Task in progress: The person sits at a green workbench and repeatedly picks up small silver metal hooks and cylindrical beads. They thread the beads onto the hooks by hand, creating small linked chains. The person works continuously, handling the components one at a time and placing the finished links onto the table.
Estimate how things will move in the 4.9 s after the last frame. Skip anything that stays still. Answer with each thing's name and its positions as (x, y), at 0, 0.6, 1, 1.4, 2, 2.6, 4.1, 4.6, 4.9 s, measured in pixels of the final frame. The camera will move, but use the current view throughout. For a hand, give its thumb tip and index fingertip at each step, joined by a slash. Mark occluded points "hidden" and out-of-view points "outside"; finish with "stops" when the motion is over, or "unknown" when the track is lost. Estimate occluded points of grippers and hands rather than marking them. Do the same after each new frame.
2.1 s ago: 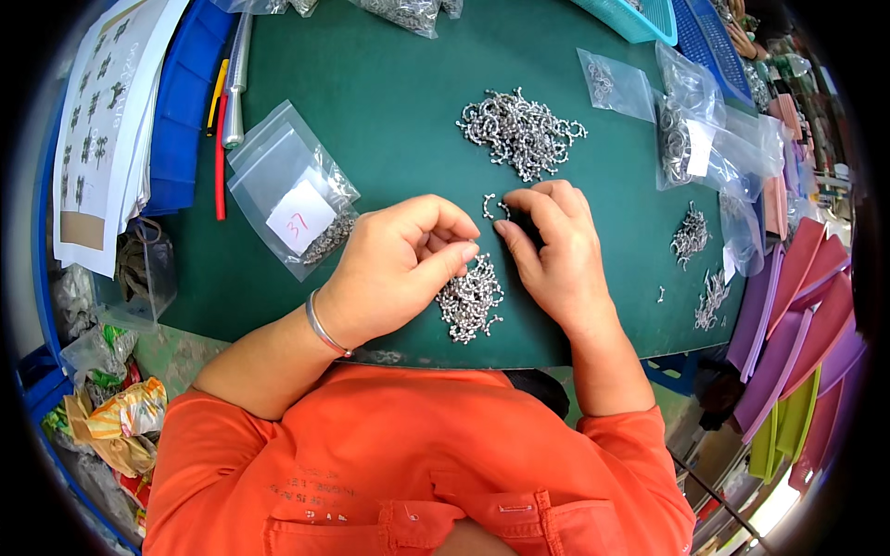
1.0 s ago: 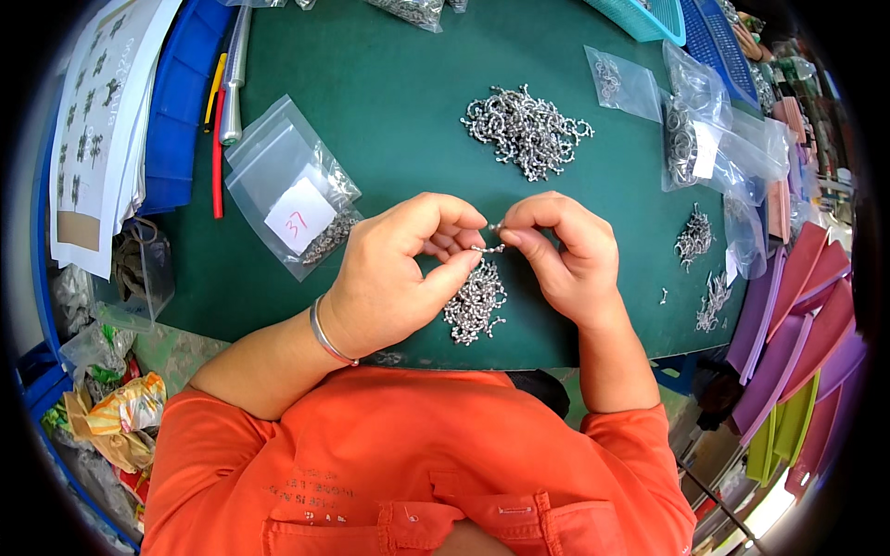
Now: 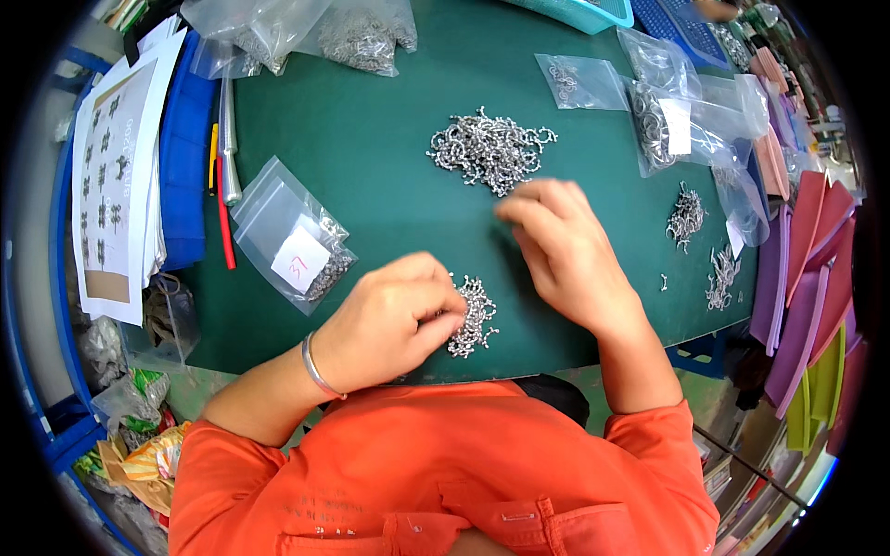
small curved silver hook: hidden hidden hidden hidden hidden (494, 264) (484, 287) (477, 314) hidden
left hand: (455, 313)/(459, 308) (480, 167)/(477, 144) (460, 212)/(467, 187) (476, 189)/(479, 176) (475, 184)/(481, 169) (471, 270)/(474, 248) (452, 288)/(458, 250) (452, 314)/(462, 307) (456, 294)/(464, 279)
right hand: (525, 233)/(510, 211) (503, 190)/(511, 180) (505, 201)/(506, 192) (512, 219)/(516, 203) (528, 233)/(520, 224) (507, 263)/(506, 254) (487, 291)/(511, 268) (486, 309)/(496, 297) (508, 239)/(516, 233)

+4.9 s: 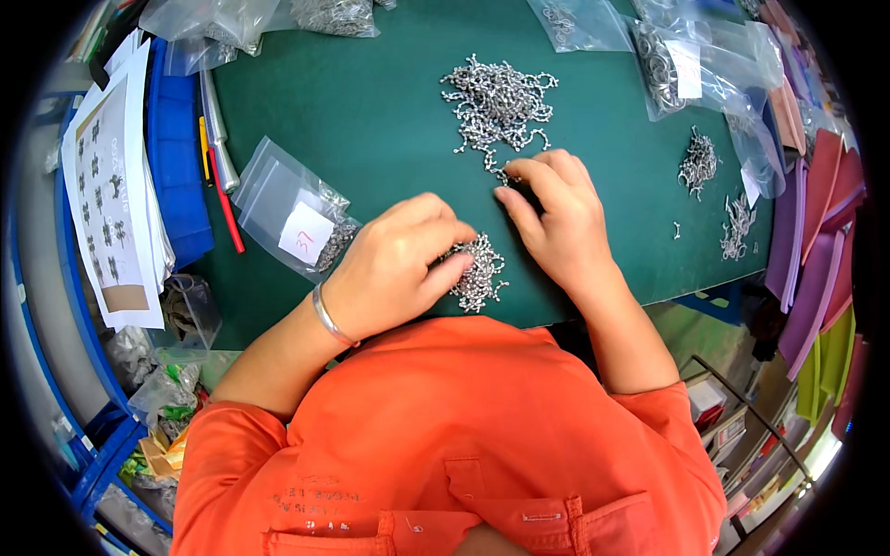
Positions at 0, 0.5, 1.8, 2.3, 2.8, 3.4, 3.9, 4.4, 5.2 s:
small curved silver hook: (503, 177) (516, 191) (475, 242) hidden hidden hidden hidden hidden hidden
small curved silver hook: hidden hidden (515, 182) (499, 212) (489, 226) (489, 227) hidden hidden hidden
small curved silver hook: hidden hidden hidden hidden hidden (515, 183) (524, 185) (498, 219) hidden
small curved silver hook: hidden hidden hidden hidden hidden hidden (504, 186) (504, 186) (491, 234)
left hand: (462, 251)/(468, 236) (498, 199)/(501, 177) (467, 241)/(468, 226) (494, 223)/(493, 207) (474, 232)/(474, 218) (479, 230)/(473, 207) (468, 252)/(470, 245) (483, 227)/(480, 198) (478, 228)/(480, 211)
right hand: (511, 190)/(519, 184) (525, 205)/(538, 204) (528, 189)/(532, 179) (502, 225)/(511, 215) (519, 196)/(514, 185) (532, 178)/(523, 169) (541, 189)/(542, 183) (517, 212)/(523, 200) (507, 222)/(500, 211)

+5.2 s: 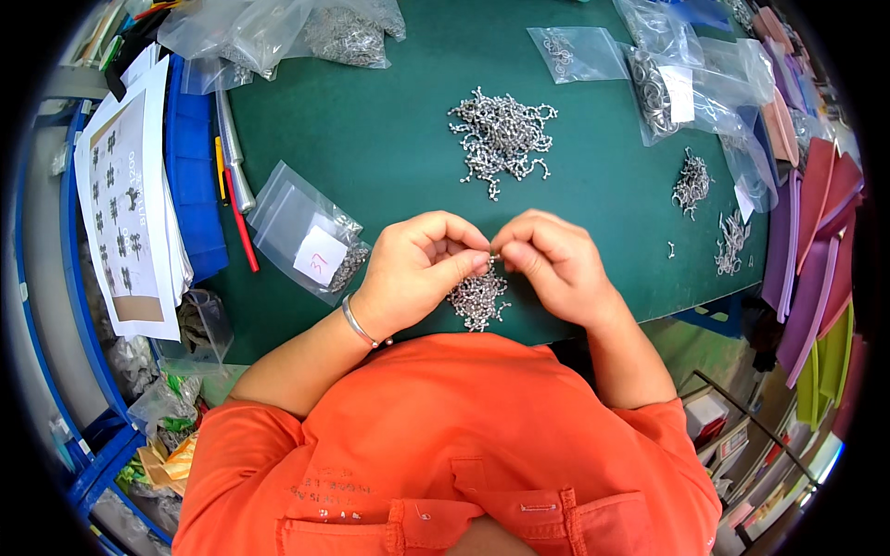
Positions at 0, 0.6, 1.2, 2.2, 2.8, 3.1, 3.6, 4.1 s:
small curved silver hook: hidden (518, 215) (518, 211) (497, 229) hidden hidden hidden hidden
small curved silver hook: hidden hidden hidden (501, 205) (500, 249) (492, 247) hidden hidden
small curved silver hook: hidden hidden hidden hidden hidden hidden (511, 219) (489, 242)
left hand: (482, 253)/(483, 237) (468, 265)/(476, 255) (475, 254)/(479, 242) (479, 233)/(473, 202) (486, 250)/(486, 234) (476, 249)/(475, 221) (478, 256)/(477, 240) (473, 244)/(466, 217)
right hand: (508, 247)/(502, 237) (547, 219)/(536, 208) (528, 216)/(532, 207) (513, 216)/(517, 211) (512, 240)/(515, 237) (537, 186)/(540, 174) (517, 227)/(528, 211) (513, 214)/(511, 202)

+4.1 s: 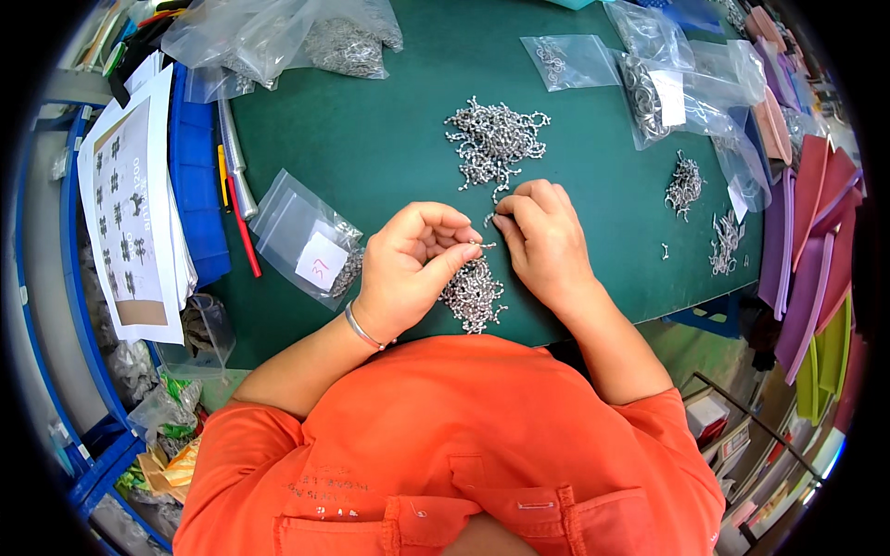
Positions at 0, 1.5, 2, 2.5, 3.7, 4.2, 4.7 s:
small curved silver hook: (489, 218) (488, 246) (485, 252) (484, 247) hidden hidden hidden
small curved silver hook: hidden hidden hidden hidden (496, 194) (502, 210) (502, 242)
left hand: (470, 249)/(463, 222) (461, 240)/(474, 233) (466, 252)/(475, 243) (471, 249)/(470, 243) (467, 210)/(472, 196) (481, 197)/(485, 186) (489, 234)/(491, 232)
right hand: (509, 219)/(507, 207) (496, 249)/(496, 242) (493, 257)/(487, 248) (492, 252)/(491, 240) (511, 203)/(500, 193) (515, 203)/(510, 196) (512, 245)/(523, 241)

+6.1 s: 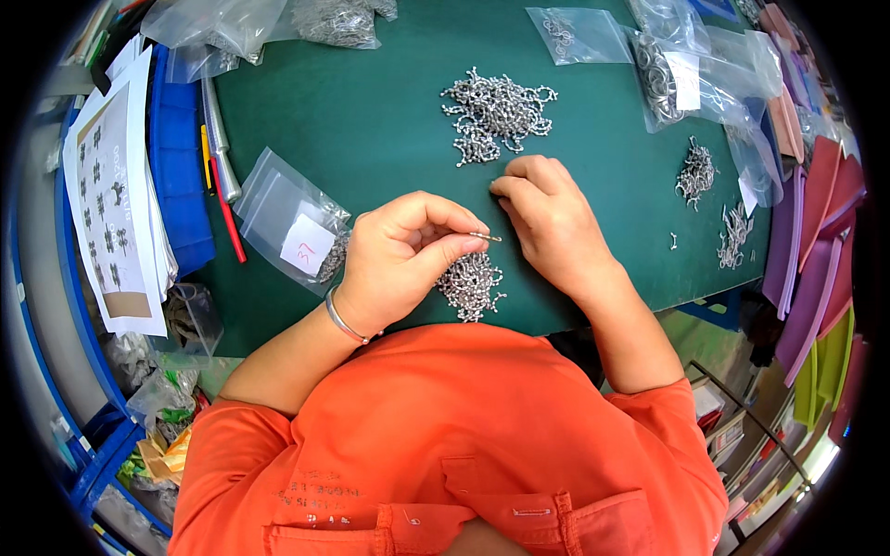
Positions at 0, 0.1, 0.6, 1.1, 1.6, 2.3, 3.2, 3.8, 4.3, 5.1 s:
small curved silver hook: hidden hidden (522, 181) (493, 226) hidden hidden hidden hidden hidden hidden
small curved silver hook: hidden hidden hidden hidden hidden hidden (515, 181) (498, 215) hidden hidden
small curved silver hook: hidden hidden hidden hidden hidden hidden hidden hidden (520, 182) (494, 205)
left hand: (469, 243)/(468, 226) (469, 244)/(468, 231) (469, 246)/(469, 239) (484, 225)/(485, 207) (467, 255)/(467, 247) (504, 206)/(497, 197) (460, 231)/(467, 210) (485, 216)/(487, 209) (460, 246)/(470, 243) (476, 212)/(471, 198)
right hand: (512, 202)/(501, 184) (516, 203)/(510, 188) (532, 198)/(537, 189) (527, 200)/(528, 192) (529, 200)/(532, 194) (518, 210)/(525, 208) (529, 192)/(529, 181) (518, 209)/(526, 190) (533, 189)/(535, 184) (516, 219)/(518, 211)

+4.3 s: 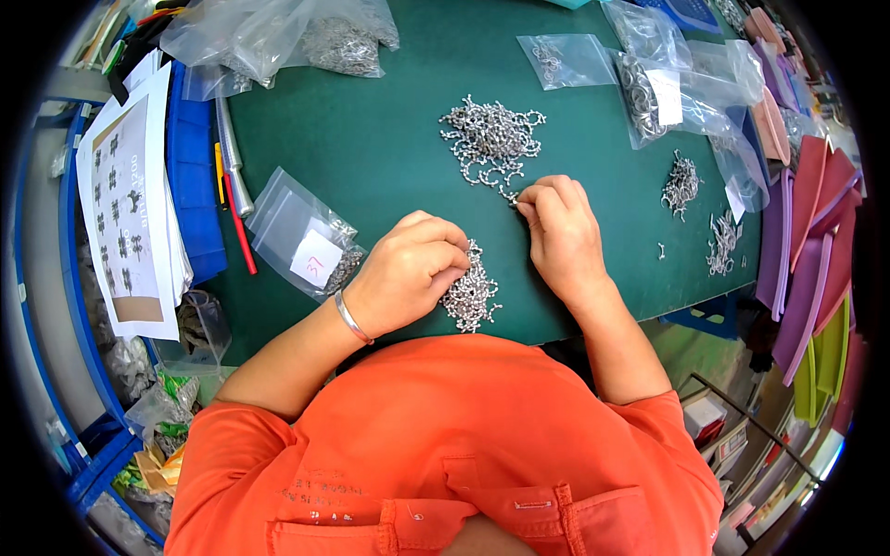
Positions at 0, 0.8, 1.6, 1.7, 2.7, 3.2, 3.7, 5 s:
small curved silver hook: (513, 200) (489, 221) (496, 238) (496, 240) (493, 219) (488, 242) hidden hidden
small curved silver hook: hidden hidden hidden hidden hidden (508, 197) (482, 229) (484, 233)
left hand: (458, 260)/(467, 257) (473, 228)/(468, 216) (483, 246)/(484, 237) (481, 245)/(483, 236) (479, 230)/(482, 220) (470, 241)/(476, 232) (478, 235)/(479, 212) (473, 238)/(468, 213)
right hand: (526, 206)/(527, 202) (509, 234)/(511, 226) (507, 244)/(524, 243) (512, 240)/(525, 236) (506, 228)/(510, 212) (518, 207)/(522, 195) (504, 231)/(503, 223) (514, 210)/(514, 196)

